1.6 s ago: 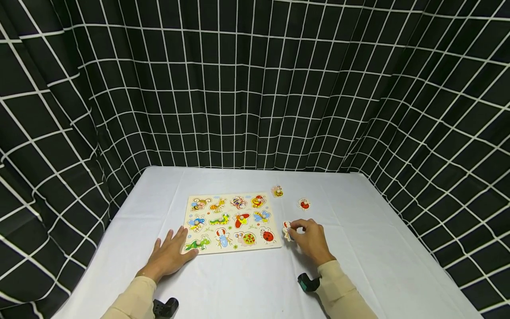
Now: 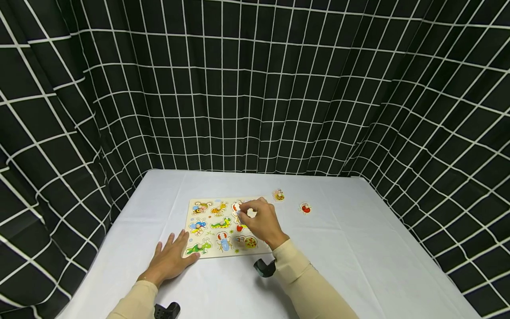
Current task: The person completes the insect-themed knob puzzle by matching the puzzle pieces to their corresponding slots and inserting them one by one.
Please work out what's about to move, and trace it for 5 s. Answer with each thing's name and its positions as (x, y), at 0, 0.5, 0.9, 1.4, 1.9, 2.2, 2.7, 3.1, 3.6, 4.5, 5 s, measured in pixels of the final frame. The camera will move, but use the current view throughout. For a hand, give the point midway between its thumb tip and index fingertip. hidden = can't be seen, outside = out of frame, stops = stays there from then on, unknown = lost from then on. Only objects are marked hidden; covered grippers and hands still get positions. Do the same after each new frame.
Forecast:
blue stag beetle puzzle piece: (237, 211) (223, 222) (219, 229) (221, 237) (223, 241) stops
right hand: (244, 212) (230, 222) (226, 226) (227, 234) (227, 240) (227, 240) (227, 234) (244, 202) (269, 179) (290, 177) (289, 184)

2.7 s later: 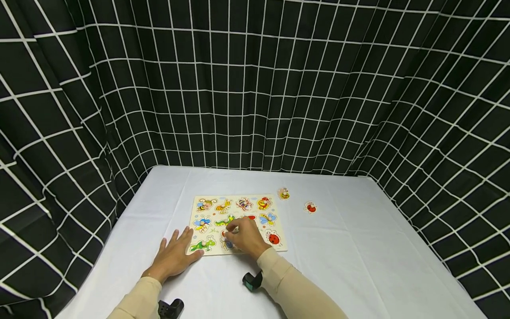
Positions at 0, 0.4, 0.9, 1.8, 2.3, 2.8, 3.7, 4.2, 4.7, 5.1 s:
right hand: (231, 232) (249, 200) (274, 178) (296, 175) (294, 183) (291, 189) (291, 192) (292, 187) (292, 184) (288, 188)

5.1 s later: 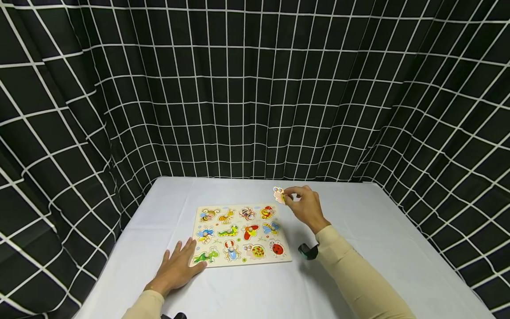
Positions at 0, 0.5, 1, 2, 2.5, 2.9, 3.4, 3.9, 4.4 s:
yellow snail puzzle piece: (280, 195) (269, 209) (259, 225) (253, 250) stops
right hand: (289, 195) (279, 209) (268, 225) (260, 248) (260, 251) (259, 251) (290, 198) (322, 174) (326, 184)

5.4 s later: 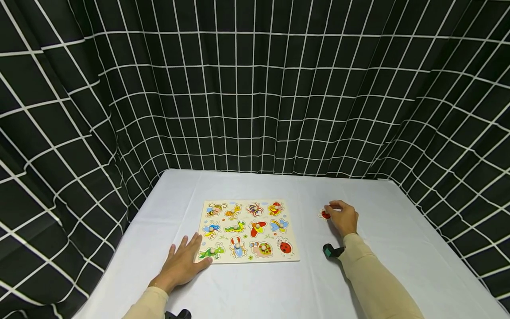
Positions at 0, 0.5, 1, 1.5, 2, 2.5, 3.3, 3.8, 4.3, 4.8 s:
red ladybug puzzle piece: (325, 214) (324, 213) (324, 205) (320, 192) (311, 195) (295, 208) (281, 238) (280, 246) stops
right hand: (333, 205) (332, 210) (332, 201) (329, 190) (319, 193) (304, 206) (287, 235) (287, 243) stops

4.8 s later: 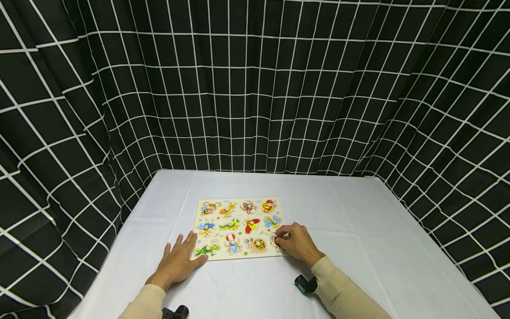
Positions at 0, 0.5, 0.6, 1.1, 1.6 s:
right hand: (280, 239) (280, 240) (280, 240) (280, 239) (290, 218)

